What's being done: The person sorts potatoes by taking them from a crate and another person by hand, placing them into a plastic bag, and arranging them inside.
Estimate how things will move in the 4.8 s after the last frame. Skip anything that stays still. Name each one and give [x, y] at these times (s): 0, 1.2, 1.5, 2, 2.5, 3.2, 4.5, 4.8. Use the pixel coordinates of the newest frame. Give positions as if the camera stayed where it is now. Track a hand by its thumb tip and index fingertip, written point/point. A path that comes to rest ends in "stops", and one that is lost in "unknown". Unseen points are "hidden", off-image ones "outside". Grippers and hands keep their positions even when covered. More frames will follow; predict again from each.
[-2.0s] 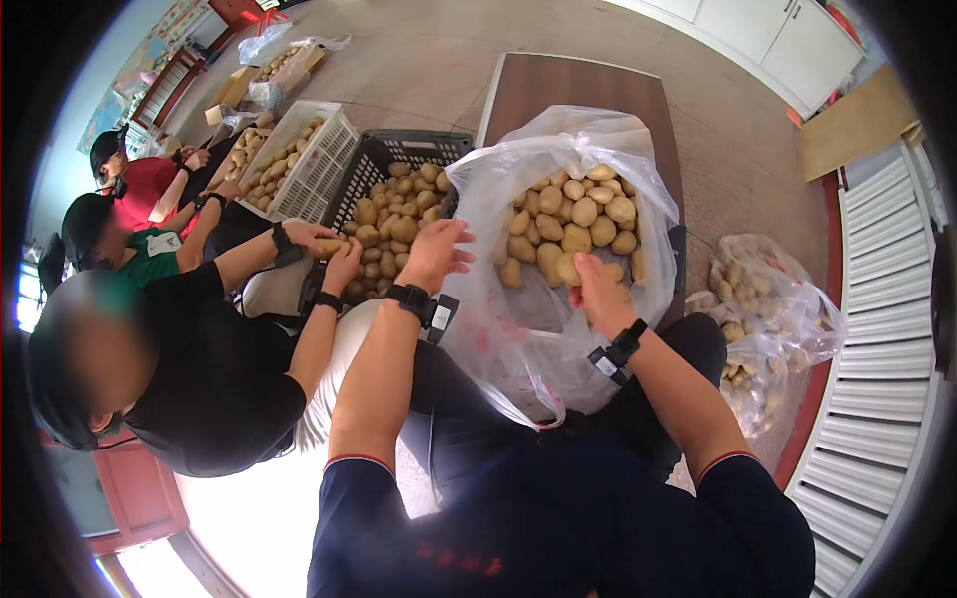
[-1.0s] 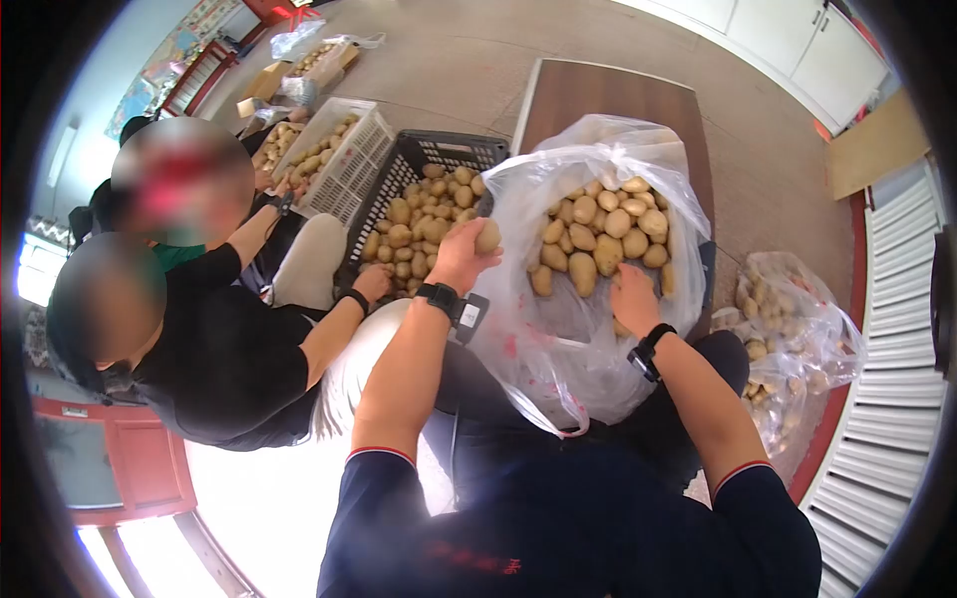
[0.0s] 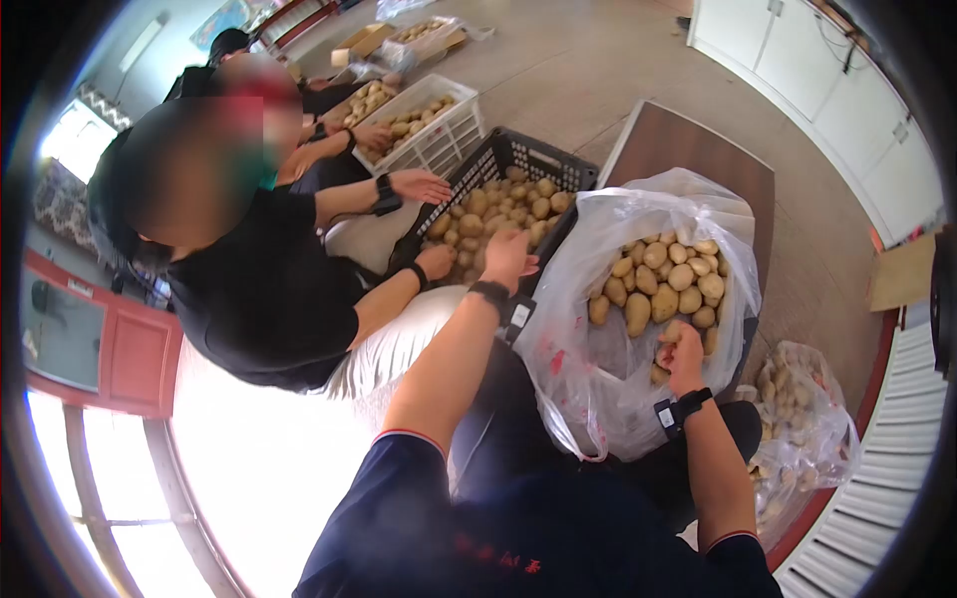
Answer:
small yellow potato: [671, 333] [610, 305] [600, 286] [551, 254] hidden hidden hidden hidden
round yellow potato: [696, 338] [696, 338] [696, 338] [688, 335] [687, 336] [688, 324] [588, 260] [555, 250]
left hand: [524, 233]/[523, 230] [617, 295]/[616, 296] [606, 277]/[605, 281] [552, 243]/[554, 237] [515, 244]/[512, 238] [528, 234]/[532, 234] [581, 250]/[585, 253] [547, 240]/[551, 241]
right hand: [683, 324]/[673, 324] [609, 309]/[610, 295] [635, 326]/[642, 314] [678, 341]/[692, 329] [677, 341]/[688, 328] [700, 317]/[694, 309] [647, 342]/[654, 326] [663, 362]/[672, 340]

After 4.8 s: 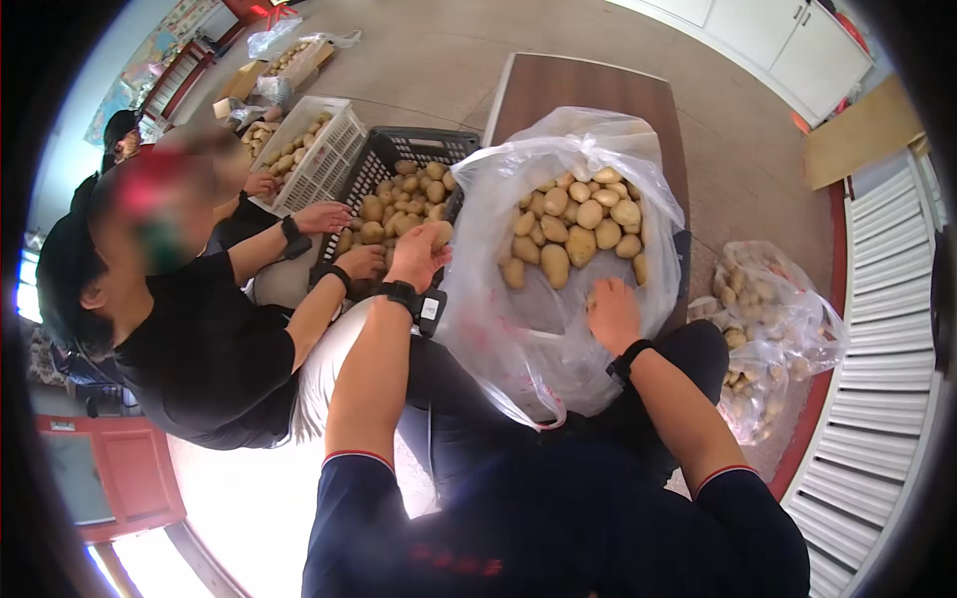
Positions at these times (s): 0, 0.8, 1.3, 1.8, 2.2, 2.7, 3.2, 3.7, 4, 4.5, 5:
round yellow potato: [440, 233] [402, 248] hidden hidden hidden hidden hidden hidden hidden hidden hidden
oval yellow potato: hidden [595, 292] [592, 283] [533, 271] [509, 273] [481, 245] [420, 238] hidden hidden hidden hidden
oval yellow potato: hidden hidden hidden hidden hidden hidden hidden [596, 294] [582, 285] [523, 269] [508, 265]
left hand: [436, 225]/[441, 224] [401, 245]/[403, 236] [418, 230]/[417, 228] [507, 240]/[508, 247] [519, 256]/[523, 262] [482, 228]/[494, 235] [416, 227]/[416, 224] [403, 244]/[404, 236] [427, 223]/[429, 224] [518, 247]/[523, 256] [513, 252]/[517, 255]
right hand: [595, 305]/[598, 281] [591, 301]/[597, 283] [601, 277]/[591, 268] [542, 266]/[532, 270] [528, 272]/[522, 269] [589, 299]/[588, 288] [594, 316]/[597, 306] [595, 288]/[599, 284] [583, 277]/[580, 288] [532, 267]/[522, 269] [567, 274]/[572, 261]

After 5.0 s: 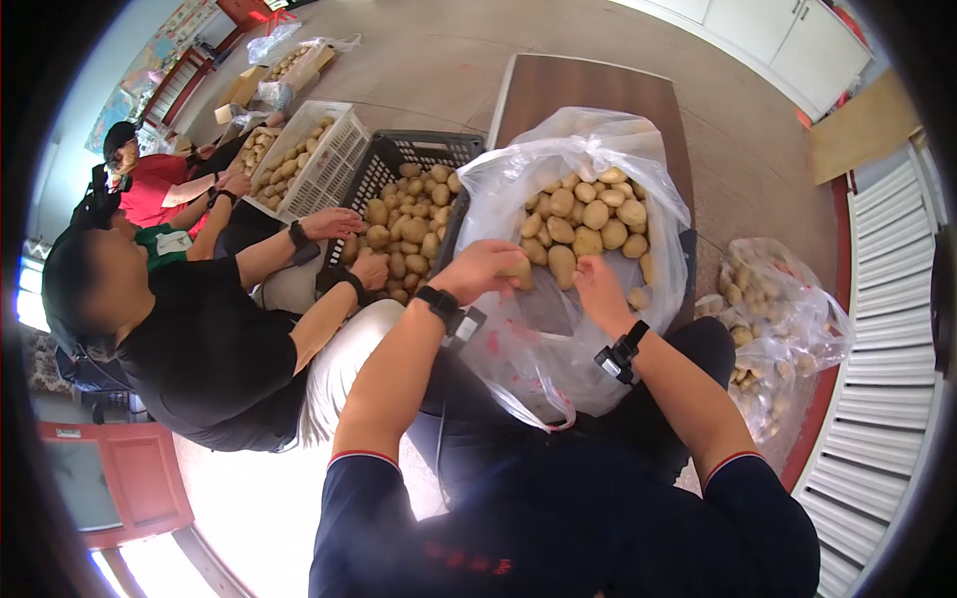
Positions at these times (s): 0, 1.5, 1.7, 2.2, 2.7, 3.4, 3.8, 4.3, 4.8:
oval yellow potato: [516, 268] [419, 261] hidden hidden hidden hidden hidden hidden hidden
oblong yellow potato: [639, 298] [610, 283] [606, 286] [583, 270] [527, 270] [499, 252] [441, 238] [427, 249] [421, 252]
narrow yellow potato: [648, 268] hidden hidden hidden hidden hidden hidden [613, 288] [612, 282]
left hand: [521, 255]/[525, 257] [410, 244]/[408, 238] [408, 241]/[412, 237] [459, 228]/[462, 228] [517, 253]/[521, 258] [500, 243]/[506, 247] [431, 231]/[434, 229] [418, 243]/[414, 230] [405, 251]/[402, 242]
right hand: [575, 275]/[580, 262] [609, 296]/[611, 268] [609, 296]/[609, 270] [590, 270]/[582, 253] [538, 267]/[532, 271] [588, 282]/[590, 272] [621, 304]/[620, 289] [620, 300]/[620, 286] [606, 289]/[617, 271]

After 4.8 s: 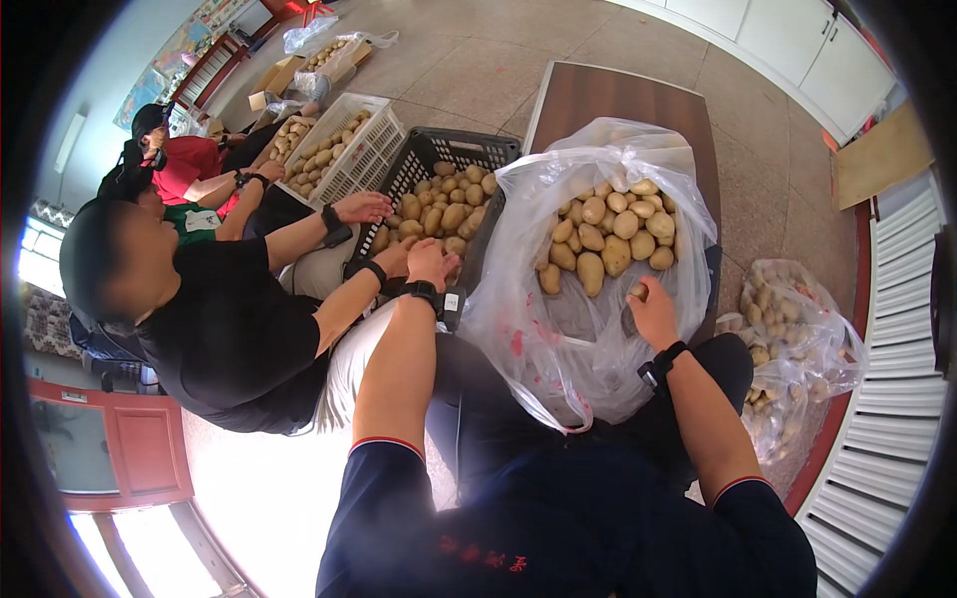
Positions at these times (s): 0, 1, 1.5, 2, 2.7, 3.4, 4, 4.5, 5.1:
narrow yellow potato: [639, 292] [544, 273] [508, 244] [461, 244] hidden hidden hidden hidden hidden
long yellow potato: [589, 274] [588, 267] [587, 264] [595, 275] [607, 295] [605, 289] [549, 279] [535, 262] [478, 231]
left hand: [437, 246]/[434, 237] [552, 247]/[559, 257] [515, 233]/[521, 235] [459, 232]/[461, 233] [444, 244]/[439, 233] [514, 230]/[512, 229] [550, 257]/[553, 264] [536, 246]/[536, 252] [467, 218]/[474, 223]
right hand: [632, 297]/[643, 281] [551, 259]/[546, 270] [583, 287]/[584, 262] [593, 296]/[588, 278] [607, 322]/[599, 300] [599, 292]/[601, 281] [557, 275]/[553, 282] [583, 270]/[587, 268] [612, 276]/[617, 243]

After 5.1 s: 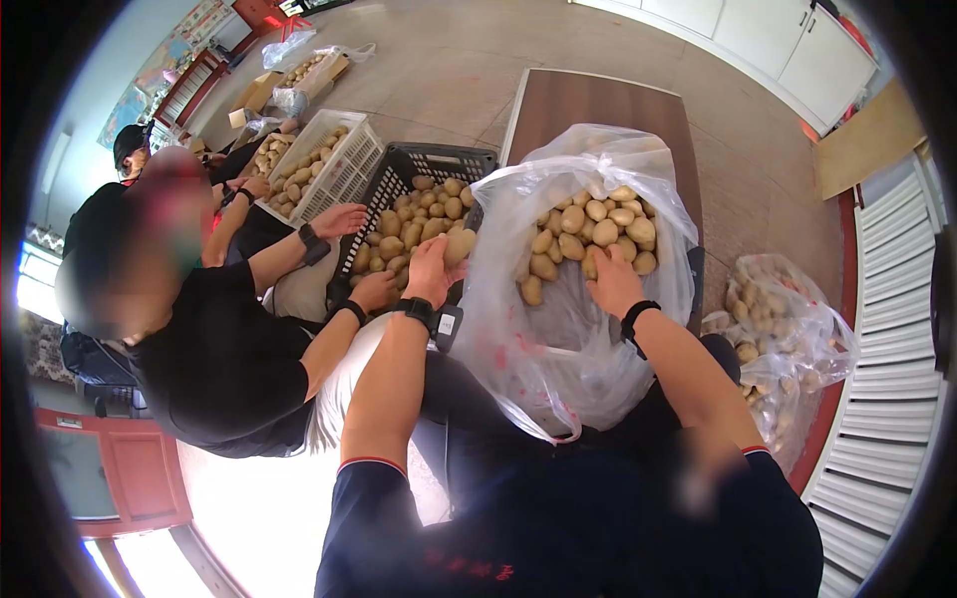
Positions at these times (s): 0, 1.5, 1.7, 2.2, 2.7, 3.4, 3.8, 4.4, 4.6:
large round yellow potato: [595, 263] [593, 313] [590, 307] [554, 290] [516, 280] [451, 242] [433, 256] [432, 263] hidden
brownish potato: [571, 247] [571, 247] [571, 247] hidden hidden [562, 279] [561, 285] [576, 301] [580, 311]
left hand: [445, 235]/[452, 239] [426, 249]/[428, 246] [443, 246]/[444, 244] [493, 250]/[493, 254] [513, 258]/[522, 267] [435, 230]/[444, 231] [419, 244]/[425, 249] [422, 248]/[427, 251] [444, 240]/[448, 244]
right hand: [593, 285]/[597, 252] [596, 331]/[590, 299] [591, 321]/[591, 288] [552, 290]/[553, 281] [520, 273]/[518, 267] [563, 289]/[559, 266] [570, 306]/[560, 284] [581, 323]/[574, 304] [581, 319]/[577, 303]

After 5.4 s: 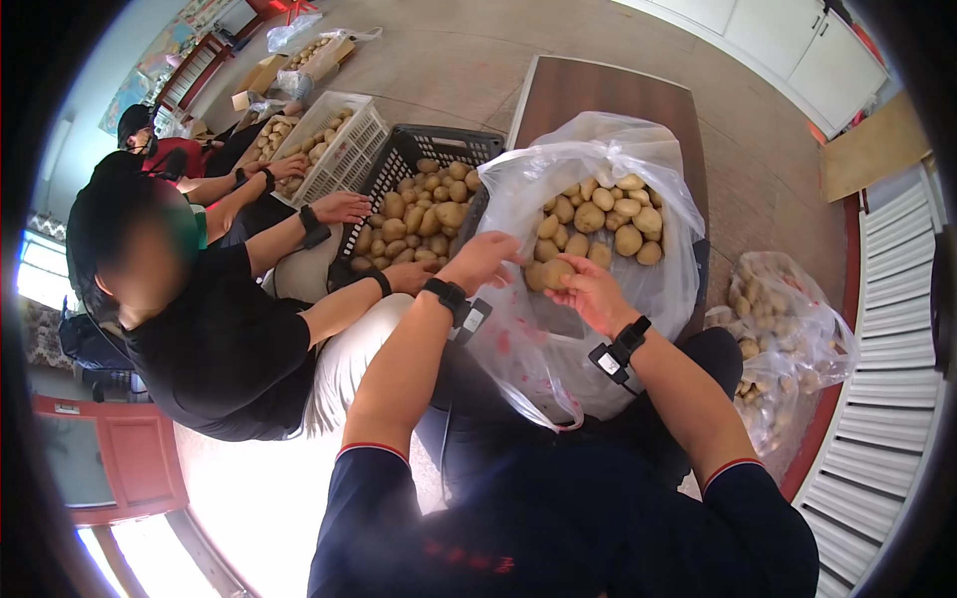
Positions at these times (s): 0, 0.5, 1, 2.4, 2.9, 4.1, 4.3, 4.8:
brownish potato: [556, 274] [527, 271] [477, 236] hidden hidden hidden hidden hidden
oval tan potato: [576, 247] [576, 247] [577, 246] [589, 292] [580, 301] [533, 271] [529, 272] [480, 238]
left hand: [519, 242]/[518, 247] [530, 257]/[530, 263] [477, 222]/[484, 231] [418, 249]/[416, 238] [443, 234]/[442, 228] [532, 256]/[534, 264] [529, 253]/[530, 261] [470, 221]/[481, 227]
right hand: [563, 275]/[555, 259] [528, 275]/[527, 261] [567, 275]/[571, 250] [588, 319]/[581, 302] [578, 297]/[570, 288] [544, 274]/[534, 278] [548, 280]/[542, 282] [602, 273]/[599, 248]

